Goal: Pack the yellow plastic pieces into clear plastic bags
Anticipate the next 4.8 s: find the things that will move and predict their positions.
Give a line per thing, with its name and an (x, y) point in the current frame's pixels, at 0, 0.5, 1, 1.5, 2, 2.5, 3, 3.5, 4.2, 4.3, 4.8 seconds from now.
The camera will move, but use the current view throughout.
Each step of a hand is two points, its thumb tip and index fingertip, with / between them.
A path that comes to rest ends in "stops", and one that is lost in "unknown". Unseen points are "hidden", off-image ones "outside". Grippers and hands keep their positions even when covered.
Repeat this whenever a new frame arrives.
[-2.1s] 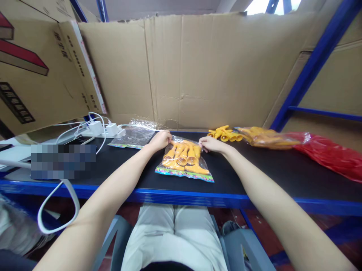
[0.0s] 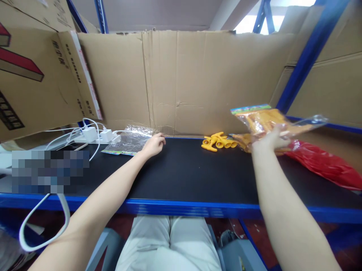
clear bag with colorful header: (130, 142) (130, 142) (130, 142) (130, 142) (129, 141) (151, 140) (168, 144) (166, 143) (163, 142) (162, 142) (159, 142)
yellow plastic horn piece: (212, 145) (212, 145) (212, 145) (212, 145) (212, 145) (212, 145) (208, 147) (205, 148) (204, 150) (204, 150) (187, 150)
left hand: (161, 142)/(165, 146) (161, 143)/(166, 146) (162, 143)/(166, 146) (162, 144)/(166, 146) (156, 146)/(152, 141) (160, 153)/(168, 150) (160, 153)/(171, 151) (167, 151)/(168, 148) (163, 150)/(163, 145) (162, 149)/(163, 145) (159, 148)/(159, 146)

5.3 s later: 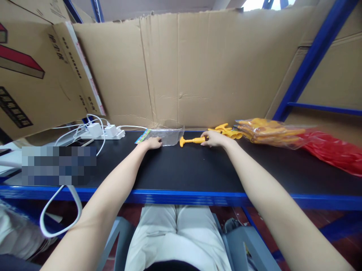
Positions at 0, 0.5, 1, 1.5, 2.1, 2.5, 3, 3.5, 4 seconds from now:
clear bag with colorful header: (161, 136) (161, 137) (161, 139) (159, 139) (154, 140) (153, 140) (162, 139) (173, 141) (183, 142)
yellow plastic horn piece: (192, 141) (190, 129) (188, 143) (187, 141) (186, 143) (185, 142) (182, 143) (177, 144) (175, 143)
left hand: (161, 143)/(162, 139) (161, 144)/(162, 141) (157, 145)/(160, 145) (158, 144)/(158, 142) (168, 140)/(163, 141) (175, 145)/(170, 145) (179, 140)/(178, 143) unknown
right hand: (203, 145)/(201, 140) (199, 136)/(199, 133) (198, 147)/(198, 144) (196, 142)/(198, 141) (195, 147)/(195, 144) (195, 149)/(193, 145) (187, 148)/(185, 144) stops

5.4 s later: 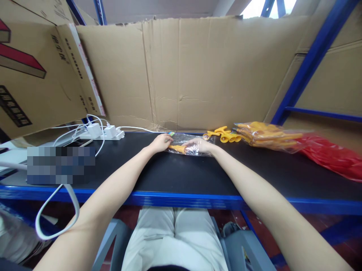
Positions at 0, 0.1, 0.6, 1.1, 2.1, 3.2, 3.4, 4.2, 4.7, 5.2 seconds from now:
clear bag with colorful header: (188, 144) (186, 145) (168, 141) (168, 142) hidden (186, 146) (187, 147) (184, 147) (181, 147) (171, 143)
yellow plastic horn piece: (178, 148) (176, 149) (163, 144) (162, 145) hidden (175, 150) (176, 150) (173, 152) (171, 152) (163, 149)
yellow plastic horn piece: (212, 134) (212, 134) (210, 135) (209, 135) (189, 140) (181, 143) (181, 141) (178, 141) (176, 142) (167, 140)
left hand: (169, 142)/(174, 142) (169, 143)/(175, 141) (157, 141)/(160, 136) (158, 142)/(161, 138) unknown
right hand: (187, 150)/(182, 148) (189, 149)/(182, 148) (204, 138)/(202, 132) (205, 136)/(207, 135) (197, 140)/(195, 137) (186, 146)/(184, 143) (186, 145)/(186, 141) (187, 154)/(181, 153) (199, 142)/(198, 143) (212, 137)/(213, 138)

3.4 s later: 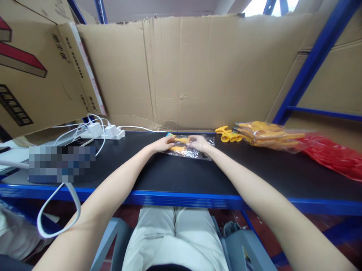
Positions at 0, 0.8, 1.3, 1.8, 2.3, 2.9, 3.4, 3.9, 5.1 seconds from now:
clear bag with colorful header: (187, 146) (185, 147) (181, 147) (172, 143) (172, 143) (172, 142) (172, 144) (177, 147) (179, 146)
yellow plastic horn piece: (176, 149) (173, 151) (172, 151) (164, 148) (164, 148) (164, 148) (165, 149) (168, 151) (171, 151)
yellow plastic horn piece: (181, 140) (179, 141) (177, 141) (167, 139) (168, 138) (168, 138) (169, 139) (173, 142) (175, 144)
yellow plastic horn piece: (225, 135) (225, 135) (225, 135) (221, 135) (206, 141) (204, 137) (193, 145) (192, 142) (186, 142)
left hand: (174, 144)/(177, 138) (171, 142)/(172, 143) (173, 141)/(174, 139) (165, 139)/(165, 138) (164, 139)/(164, 137) (164, 139)/(164, 137) (166, 140)/(167, 136) (170, 143)/(173, 141) (172, 143)/(169, 136)
right hand: (187, 144)/(186, 140) (188, 153)/(182, 152) (200, 142)/(198, 143) (213, 136)/(214, 137) (210, 144)/(203, 141) (208, 141)/(205, 139) (196, 147)/(196, 148) (196, 145)/(195, 145) (192, 143)/(190, 141)

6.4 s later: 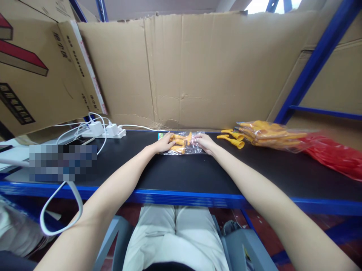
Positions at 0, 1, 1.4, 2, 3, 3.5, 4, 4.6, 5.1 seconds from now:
yellow plastic horn piece: (182, 139) (181, 140) (181, 140) (178, 139) (173, 138) (178, 140) hidden hidden hidden
yellow plastic horn piece: (232, 141) (232, 141) (232, 141) (232, 141) (206, 134) (194, 141) (185, 143) (184, 144) hidden
left hand: (176, 143)/(177, 135) (177, 143)/(174, 143) (177, 143)/(175, 142) (172, 142)/(171, 141) (169, 141)/(167, 140) (174, 142)/(173, 142) (171, 133)/(172, 136) (170, 131)/(171, 135) unknown
right hand: (191, 141)/(193, 138) (189, 142)/(191, 145) (192, 144)/(190, 145) (209, 134)/(207, 133) (211, 137)/(207, 135) (195, 145)/(192, 142) (191, 141)/(188, 139) (192, 144)/(190, 143) (196, 139)/(194, 140)

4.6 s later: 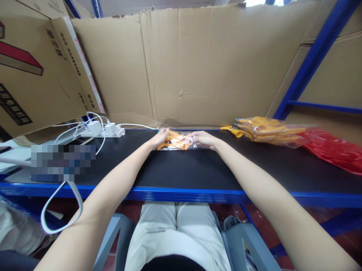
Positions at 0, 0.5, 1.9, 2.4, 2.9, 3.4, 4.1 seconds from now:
yellow plastic horn piece: (233, 131) (233, 131) (210, 139) (201, 137) (197, 138) (191, 140) (187, 141)
right hand: (192, 142)/(189, 140) (195, 136)/(194, 137) (216, 140)/(212, 138) (204, 140)/(203, 139) (199, 141)/(197, 139) (191, 142)/(189, 140) (192, 142)/(190, 139)

